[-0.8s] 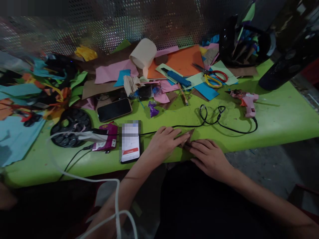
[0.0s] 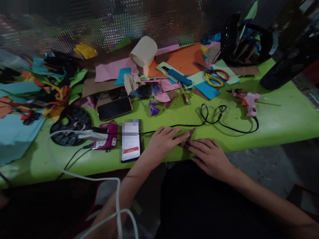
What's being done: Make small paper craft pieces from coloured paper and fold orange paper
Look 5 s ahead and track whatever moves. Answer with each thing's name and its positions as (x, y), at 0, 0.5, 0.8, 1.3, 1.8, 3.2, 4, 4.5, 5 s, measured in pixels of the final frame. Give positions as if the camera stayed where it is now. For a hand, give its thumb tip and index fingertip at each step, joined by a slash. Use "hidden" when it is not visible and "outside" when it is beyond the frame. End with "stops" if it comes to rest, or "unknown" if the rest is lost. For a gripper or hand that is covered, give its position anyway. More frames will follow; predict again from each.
left hand: (175, 140)/(188, 134) (175, 141)/(188, 134) (175, 141)/(188, 134) (176, 141)/(188, 135) (174, 141)/(189, 134) (183, 141)/(193, 131) (187, 138)/(194, 131) (188, 137)/(194, 130) (189, 136)/(194, 130)

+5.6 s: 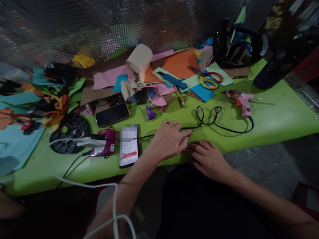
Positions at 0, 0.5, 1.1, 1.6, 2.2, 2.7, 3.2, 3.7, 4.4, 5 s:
left hand: (187, 137)/(190, 133) (186, 138)/(192, 132) (178, 139)/(185, 132) (172, 149)/(182, 139) (171, 154)/(181, 143) (172, 156)/(180, 145) (173, 154)/(180, 143) (178, 153)/(182, 142) (183, 151)/(186, 140) (185, 148)/(187, 137)

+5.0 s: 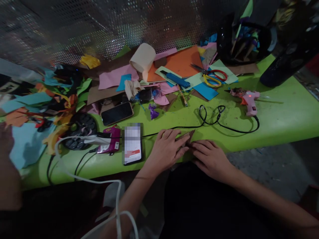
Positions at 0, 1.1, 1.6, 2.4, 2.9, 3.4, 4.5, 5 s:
yellow pencil: (183, 98) (183, 98) (185, 89) (205, 124) (207, 123) (210, 122) (207, 126) (208, 129)
left hand: (187, 147)/(190, 136) (177, 142)/(182, 137) (179, 146)/(184, 138) (179, 146)/(189, 141) stops
right hand: (194, 159)/(187, 150) (191, 106)/(188, 102) (192, 95)/(192, 91) (195, 129)/(196, 132) (197, 127)/(197, 130) (199, 125)/(199, 129) (196, 130)/(197, 135) (195, 135)/(195, 137)

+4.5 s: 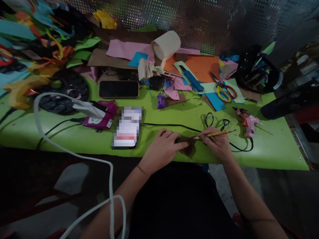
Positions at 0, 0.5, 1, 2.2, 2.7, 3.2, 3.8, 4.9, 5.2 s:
yellow pencil: (215, 134) (214, 137) (215, 138) (212, 142) (211, 147) (213, 139) (217, 137) (219, 134) (228, 130)
left hand: (178, 146)/(189, 144) (177, 146)/(187, 144) (178, 146)/(184, 144) (178, 147)/(185, 144) (177, 147)/(183, 145) (178, 146)/(185, 144) (178, 146)/(185, 144) (177, 145)/(185, 144) (176, 142)/(182, 141)
right hand: (201, 135)/(200, 139) (199, 139)/(197, 141) (199, 140)/(196, 141) (195, 145)/(193, 147) (192, 151)/(190, 151) (199, 141)/(196, 142) (201, 138)/(199, 139) (205, 131)/(202, 135) (213, 128)/(209, 133)

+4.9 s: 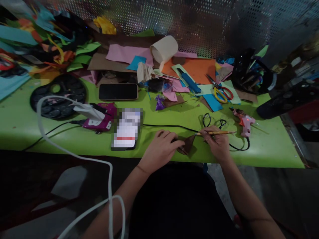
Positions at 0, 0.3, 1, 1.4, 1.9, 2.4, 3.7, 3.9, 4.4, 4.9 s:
small brown folded paper: (187, 145) (184, 142) (195, 93) (202, 97) (200, 98) (200, 100) (203, 93) stops
yellow pencil: (216, 133) (223, 128) (214, 93) (210, 91) (205, 94) (203, 96) (216, 92) (217, 92) hidden hidden
left hand: (175, 145)/(184, 143) (175, 141)/(180, 141) (195, 95)/(200, 93) (202, 99)/(203, 92) (198, 99)/(200, 98) (203, 99)/(203, 97) (206, 92)/(199, 95) (205, 92)/(198, 94) (206, 92)/(199, 95) (205, 89)/(200, 92)
right hand: (203, 131)/(200, 134) (210, 127)/(207, 132) (213, 96)/(207, 86) (218, 94)/(211, 90) (211, 99)/(209, 90) (214, 96)/(211, 95) (211, 96)/(212, 90) (214, 93)/(214, 88) (220, 89)/(216, 91) (212, 96)/(213, 90)

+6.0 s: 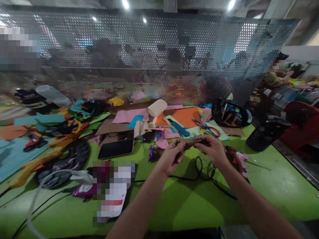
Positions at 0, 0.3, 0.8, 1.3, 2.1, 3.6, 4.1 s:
right hand: (194, 145)/(195, 139) (194, 145)/(195, 141) (198, 139)/(199, 141) (199, 138)/(199, 142) (198, 139)/(199, 144) (194, 144)/(195, 141) (194, 144)/(195, 140)

